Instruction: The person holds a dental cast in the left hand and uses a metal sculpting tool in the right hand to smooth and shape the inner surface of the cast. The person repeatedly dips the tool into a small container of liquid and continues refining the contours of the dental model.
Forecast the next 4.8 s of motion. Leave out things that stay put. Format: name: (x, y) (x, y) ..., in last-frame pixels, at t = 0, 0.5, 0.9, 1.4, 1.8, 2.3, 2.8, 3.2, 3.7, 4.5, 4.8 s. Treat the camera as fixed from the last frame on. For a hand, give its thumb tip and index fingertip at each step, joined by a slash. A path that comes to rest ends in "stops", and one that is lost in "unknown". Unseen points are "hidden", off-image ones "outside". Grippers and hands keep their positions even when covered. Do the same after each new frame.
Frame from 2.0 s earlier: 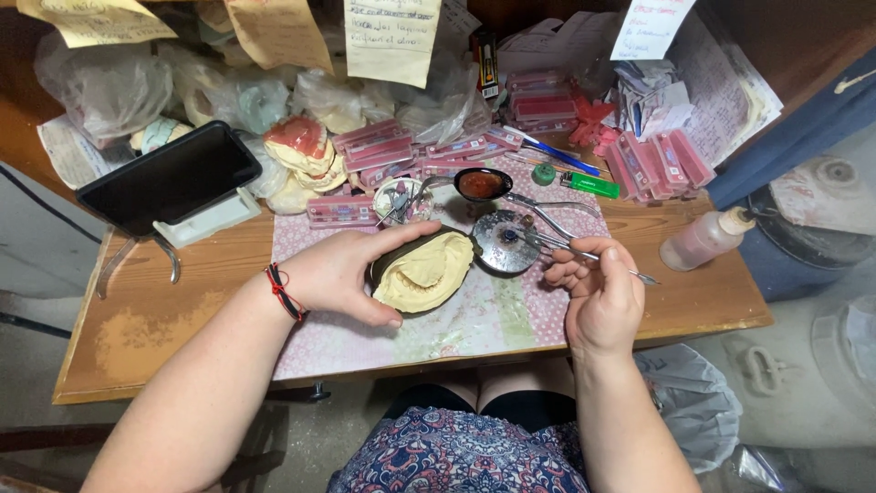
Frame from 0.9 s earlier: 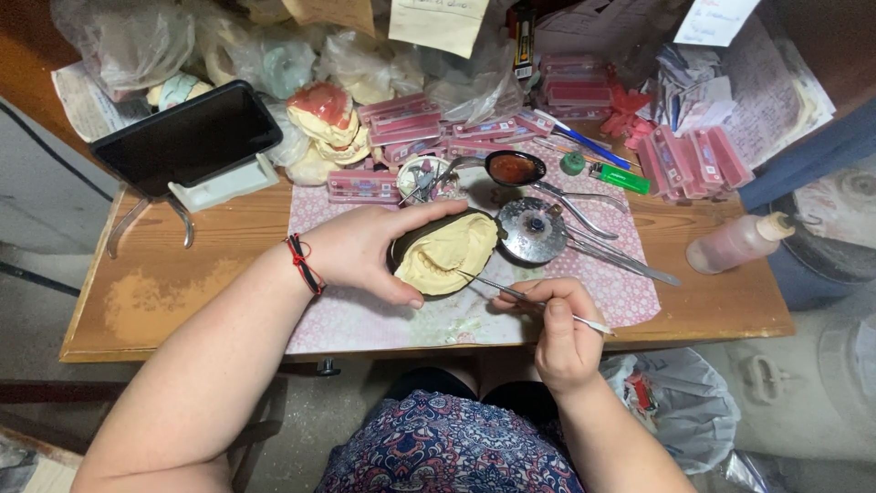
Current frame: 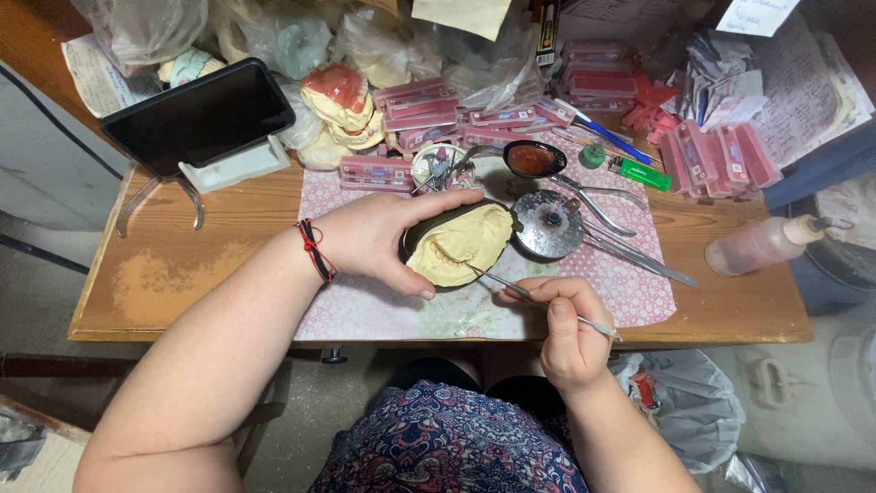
metal sculpting tool: (543, 301) (543, 303) (518, 283) (514, 268) (521, 277) (517, 257) (523, 262) (530, 315) (546, 295) (543, 292) (534, 315)
right hand: (557, 298)/(530, 301) (547, 291)/(526, 301) (500, 269)/(501, 285) (501, 251)/(492, 276) (504, 265)/(483, 279) (508, 245)/(493, 258) (511, 247)/(501, 275) (516, 308)/(489, 292) (544, 293)/(520, 284) (529, 283)/(514, 283) (524, 310)/(502, 299)

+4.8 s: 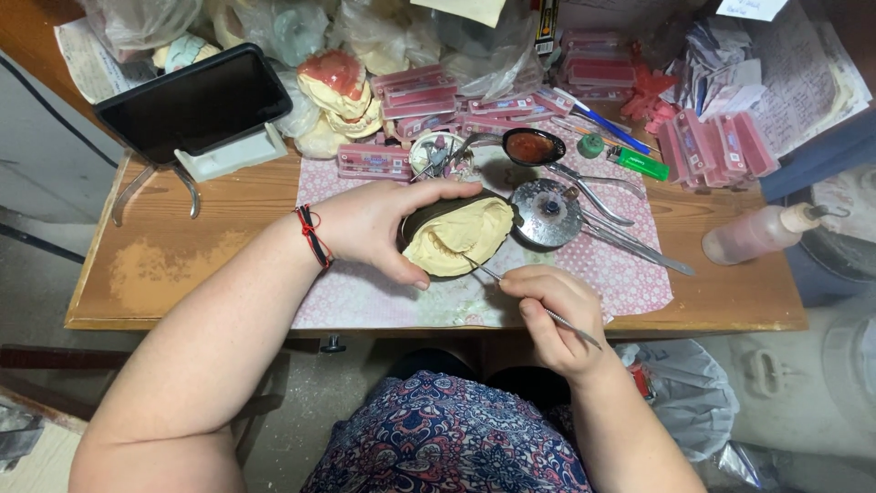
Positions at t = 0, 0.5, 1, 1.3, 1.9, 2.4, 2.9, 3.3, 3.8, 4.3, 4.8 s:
metal sculpting tool: (534, 301) (544, 309) (550, 303) (551, 292) (645, 248) (641, 228) (628, 227) stops
left hand: (428, 289)/(478, 183) (426, 292)/(479, 186) (424, 295)/(480, 190) (424, 289)/(476, 181) (424, 289)/(476, 177) (429, 299)/(479, 164) (429, 306)/(476, 170) (428, 305)/(475, 162) (431, 298)/(478, 162) (433, 297)/(482, 168) (431, 301)/(479, 172)
right hand: (523, 296)/(502, 286) (540, 305)/(515, 297) (548, 297)/(520, 294) (545, 279)/(523, 288) (658, 228)/(625, 240) (653, 215)/(629, 216) (656, 218)/(622, 216) stops

